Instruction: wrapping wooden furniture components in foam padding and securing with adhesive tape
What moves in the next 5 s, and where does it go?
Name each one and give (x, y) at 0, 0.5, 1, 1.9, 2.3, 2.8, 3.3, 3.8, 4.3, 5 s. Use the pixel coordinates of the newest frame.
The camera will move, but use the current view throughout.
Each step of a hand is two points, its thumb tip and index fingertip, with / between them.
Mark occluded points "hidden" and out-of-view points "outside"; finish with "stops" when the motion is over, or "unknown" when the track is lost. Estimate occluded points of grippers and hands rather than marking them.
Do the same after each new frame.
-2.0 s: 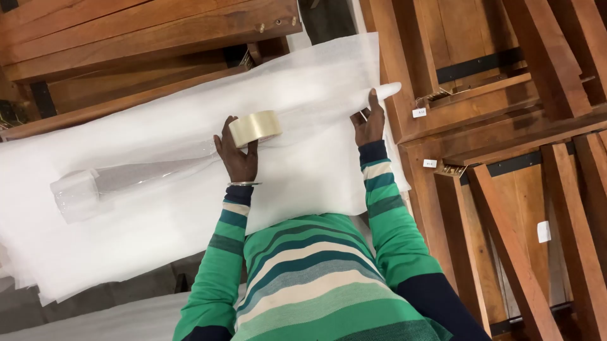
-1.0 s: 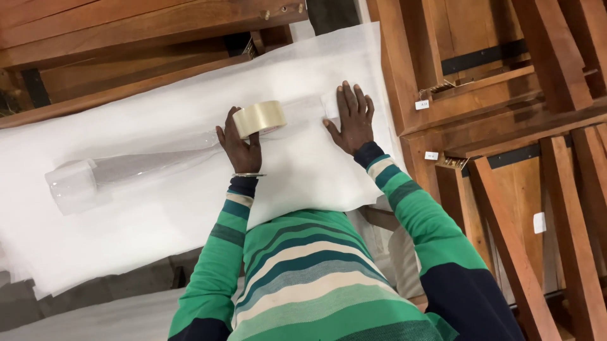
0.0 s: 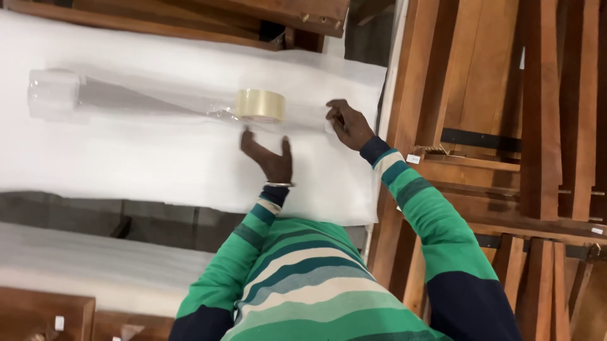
roll of clear tape: (260, 105) (260, 105) (269, 105) (393, 125) (387, 122) (388, 125) (385, 127) (396, 141) (391, 141) (443, 170)
left hand: (286, 139)/(249, 130) (360, 145)/(347, 121) (360, 143)/(347, 122) (355, 133)/(350, 124) (348, 143)/(343, 138) (320, 131)/(307, 106) (374, 128)/(375, 116) (384, 126)/(377, 124) (372, 124)/(375, 124) (375, 131)/(367, 130)
right hand: (334, 120)/(330, 106) (350, 98)/(339, 91) (270, 115)/(260, 81) (381, 131)/(380, 127) (376, 130)/(378, 128) (376, 134)/(377, 130) (382, 135)/(381, 108) (382, 126)/(381, 122) (386, 126)/(384, 125) (439, 161)/(439, 159)

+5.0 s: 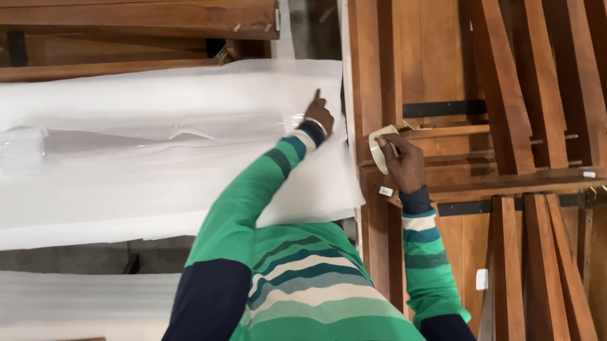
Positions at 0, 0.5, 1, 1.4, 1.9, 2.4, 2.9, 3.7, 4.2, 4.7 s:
roll of clear tape: (385, 149) (231, 153) (186, 182) (186, 195) stops
foam-wrapped wooden leg: (161, 138) (161, 138) (161, 138) (204, 105) (112, 210) outside hidden hidden outside outside
left hand: (329, 124)/(322, 124) (269, 189)/(253, 167) (261, 219)/(251, 196) (266, 210)/(263, 188) (248, 217)/(240, 199) outside unknown
right hand: (380, 141)/(382, 139) (241, 176)/(226, 163) (219, 172)/(199, 155) (267, 133)/(265, 98) unknown

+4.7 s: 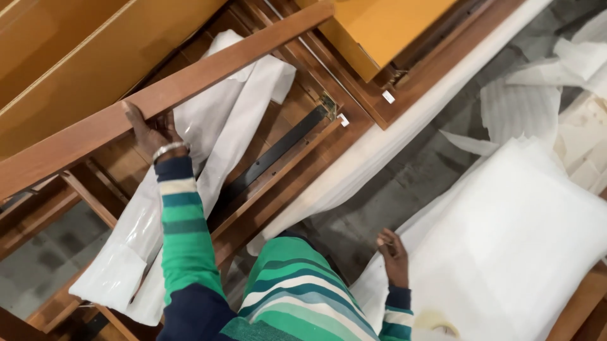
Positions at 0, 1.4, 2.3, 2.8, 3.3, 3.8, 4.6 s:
roll of clear tape: (437, 328) (437, 328) (437, 328) outside outside outside outside
tapered wooden leg: (161, 98) outside outside outside outside outside outside
left hand: (123, 108)/(136, 96) outside outside outside outside outside outside
right hand: (379, 241)/(384, 229) outside outside outside outside outside outside

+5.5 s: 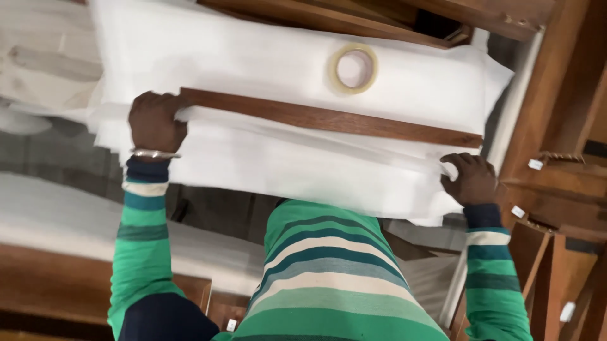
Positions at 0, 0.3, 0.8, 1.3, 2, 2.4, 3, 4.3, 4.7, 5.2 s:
tapered wooden leg: (330, 120) (330, 120) (330, 120) (330, 120) (330, 120) (330, 120) (330, 120) (291, 137) (290, 133) (296, 130)
white foam sheet: (294, 109) (300, 108) (321, 115) (330, 116) (289, 124) (290, 108) (296, 110) (275, 101) (273, 98) (284, 97)
left hand: (176, 118)/(187, 102) (173, 138)/(180, 128) (176, 132)/(170, 129) (160, 89)/(148, 81) (254, 126)/(241, 116) (255, 117)/(243, 109) (251, 116)/(239, 110) (248, 146)/(244, 123) (238, 143)/(225, 106) (228, 132)/(212, 110)
right hand: (442, 176)/(443, 160) (450, 204)/(461, 183) (555, 192)/(560, 184) (561, 112)/(565, 106) (469, 163)/(494, 161) (525, 149)/(528, 141) (458, 129)/(473, 114) (361, 159)/(370, 136) (361, 160)/(369, 130) (398, 161)/(397, 126)

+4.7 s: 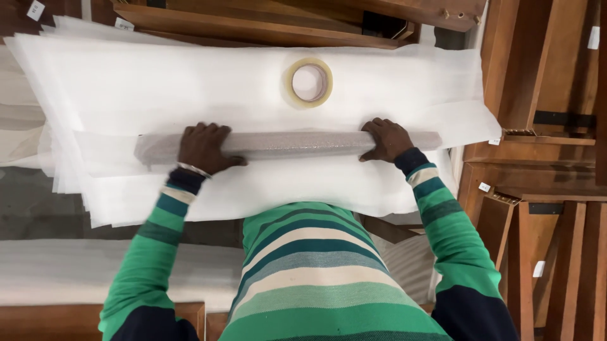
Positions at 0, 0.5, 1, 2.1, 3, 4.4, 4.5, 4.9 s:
roll of clear tape: (308, 82) (308, 82) (308, 82) (372, 125) (283, 76) (287, 83) stops
tapered wooden leg: (289, 144) (295, 140) (296, 140) (287, 133) (287, 133) (287, 133) (287, 133) (285, 122)
white foam sheet: (270, 114) (282, 112) (292, 113) (275, 110) (267, 139) (303, 131) (306, 132) (291, 131)
left hand: (245, 162)/(226, 129) (234, 154)/(213, 134) (241, 151)/(218, 133) (262, 65)/(259, 61) (270, 169)/(285, 163) (266, 162)/(283, 150) stops
right hand: (362, 161)/(365, 131) (396, 156)/(390, 123) (492, 134)/(494, 128) (363, 152)/(373, 138) (283, 105)/(284, 91) (442, 146)/(442, 134) (393, 137)/(393, 124) (329, 136)/(322, 108)

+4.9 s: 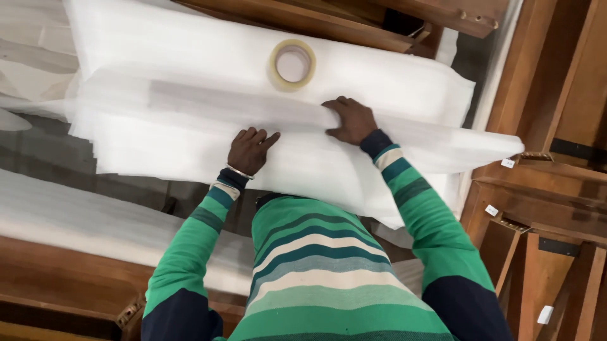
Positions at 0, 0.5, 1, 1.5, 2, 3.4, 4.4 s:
roll of clear tape: (292, 64) (292, 64) (292, 64) (292, 64) (290, 75) (327, 141) (326, 141)
tapered wooden leg: (289, 114) (296, 118) (286, 121) (284, 128) (287, 127) (305, 134) (305, 134)
white foam sheet: (289, 121) (283, 114) (276, 117) (276, 118) (280, 118) (308, 127) (308, 127)
left hand: (262, 146)/(277, 134) (261, 132)/(278, 124) (280, 129)/(274, 100) (273, 137)/(281, 105) (271, 140)/(289, 132) (331, 115)/(338, 114) (331, 117)/(334, 115)
right hand: (328, 134)/(325, 104) (325, 127)/(328, 100) (300, 140)/(296, 132) (294, 145)/(298, 135) (294, 102)/(286, 84) (323, 148)/(328, 128) (325, 149)/(329, 130)

